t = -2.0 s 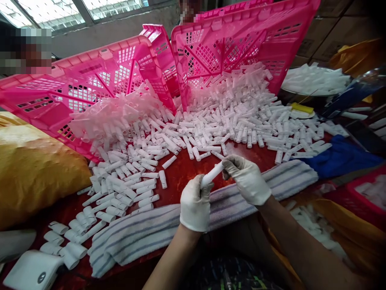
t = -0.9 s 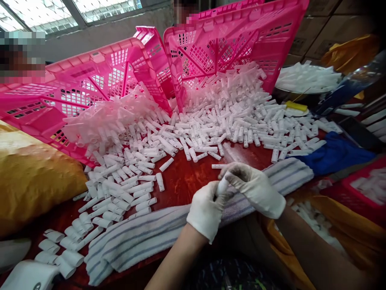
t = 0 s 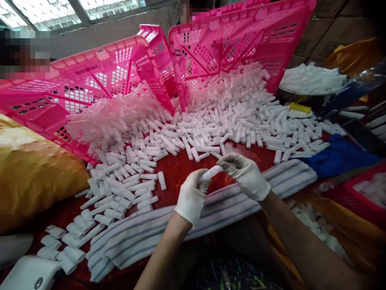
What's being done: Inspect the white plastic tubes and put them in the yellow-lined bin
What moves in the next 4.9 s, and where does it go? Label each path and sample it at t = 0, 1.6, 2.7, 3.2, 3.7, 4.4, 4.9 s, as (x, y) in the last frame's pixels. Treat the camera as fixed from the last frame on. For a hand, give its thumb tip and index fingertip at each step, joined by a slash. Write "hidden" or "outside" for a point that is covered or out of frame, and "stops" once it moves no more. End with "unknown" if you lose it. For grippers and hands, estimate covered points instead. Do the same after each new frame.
white plastic tube: hidden (187, 176) (214, 180) (219, 184) hidden hidden hidden
white plastic tube: hidden (177, 180) (177, 180) (177, 180) (180, 183) (207, 174) (214, 176)
white plastic tube: hidden hidden (243, 152) (243, 152) (243, 152) (227, 164) (225, 162)
left hand: (208, 178)/(207, 173) (189, 174)/(184, 165) (214, 179)/(211, 178) (211, 179)/(218, 197) (185, 184)/(183, 178) (211, 173)/(204, 171) (213, 177)/(216, 189)
right hand: (221, 162)/(222, 162) (212, 158)/(213, 154) (222, 162)/(217, 165) (226, 177)/(226, 175) (270, 164)/(276, 168) (225, 165)/(234, 157) (229, 157)/(233, 159)

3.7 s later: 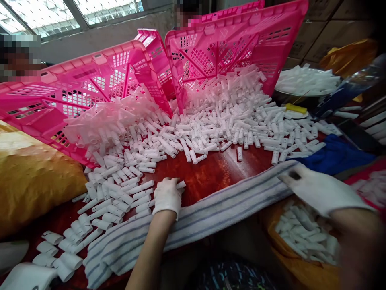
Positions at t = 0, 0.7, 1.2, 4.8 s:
white plastic tube: (179, 185) (205, 177) (211, 179) hidden
white plastic tube: (240, 154) (224, 166) (223, 164) hidden
left hand: (184, 186)/(182, 180) (208, 175)/(203, 173) (211, 179)/(214, 191) (212, 190)/(209, 167)
right hand: (267, 165)/(274, 169) (222, 167)/(232, 158) (226, 159)/(230, 161) (229, 127)/(230, 126)

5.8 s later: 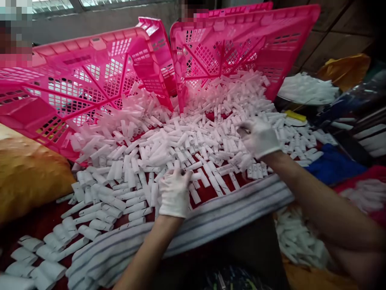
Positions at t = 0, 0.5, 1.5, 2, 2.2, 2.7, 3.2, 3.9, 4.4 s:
white plastic tube: hidden hidden (225, 196) (235, 197) (256, 216) hidden hidden hidden hidden
white plastic tube: hidden hidden hidden hidden hidden hidden (191, 159) (219, 182) (229, 186)
white plastic tube: hidden hidden hidden hidden hidden hidden hidden (240, 172) (249, 174)
left hand: (189, 180)/(192, 174) (203, 183)/(206, 177) (225, 195)/(220, 193) (231, 198)/(235, 208) (242, 208)/(249, 218) (217, 186)/(221, 185) (196, 162)/(191, 156) (220, 185)/(219, 182) (232, 189)/(231, 194)
right hand: (239, 138)/(238, 138) (234, 174)/(227, 170) (226, 180)/(225, 182) (242, 194)/(239, 190) (266, 206)/(254, 201) (248, 169)/(249, 166) unknown

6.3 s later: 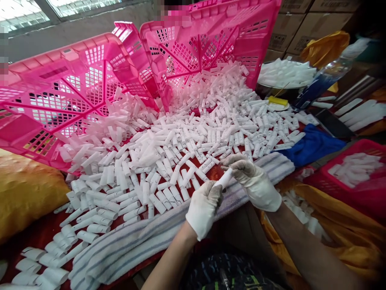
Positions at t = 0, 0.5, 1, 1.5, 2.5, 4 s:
white plastic tube: (224, 180) (233, 183) hidden hidden hidden hidden
white plastic tube: hidden hidden hidden (196, 167) (211, 174) hidden
left hand: (221, 184)/(221, 195) (234, 192)/(233, 185) (242, 203)/(246, 197) (199, 165)/(204, 159) (213, 181)/(209, 173) (194, 172)/(195, 168)
right hand: (231, 171)/(231, 170) (234, 180)/(239, 175) unknown

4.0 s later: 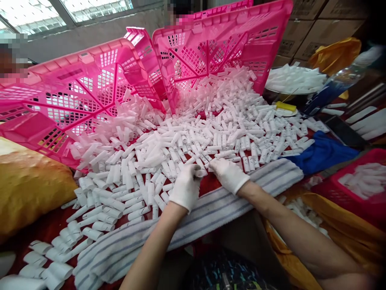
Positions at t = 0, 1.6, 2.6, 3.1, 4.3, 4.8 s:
white plastic tube: (200, 173) (233, 183) hidden hidden hidden hidden
white plastic tube: hidden hidden hidden (206, 170) (234, 182) (230, 182)
left hand: (200, 174)/(200, 170) (230, 187)/(234, 195) (202, 172)/(207, 169) (206, 173)/(208, 167) (227, 190)/(228, 179) (227, 180)/(234, 196)

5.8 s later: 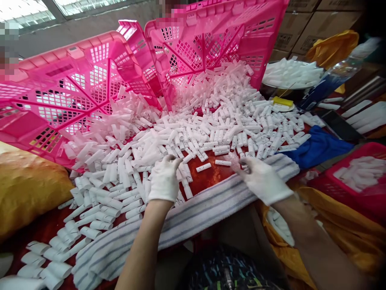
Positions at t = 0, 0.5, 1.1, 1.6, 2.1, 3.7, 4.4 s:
white plastic tube: hidden (204, 166) (213, 176) (217, 175) (221, 180) hidden hidden
left hand: (172, 170)/(183, 161) (202, 169)/(203, 162) (213, 181)/(210, 174) (219, 181)/(214, 175) (222, 182)/(226, 193) (194, 182)/(183, 179) (174, 164)/(166, 156)
right hand: (241, 169)/(239, 162) (226, 150)/(232, 147) (222, 171)/(226, 167) (225, 166)/(230, 164) (225, 168)/(226, 170) (222, 169)/(219, 164) (213, 160)/(215, 157)

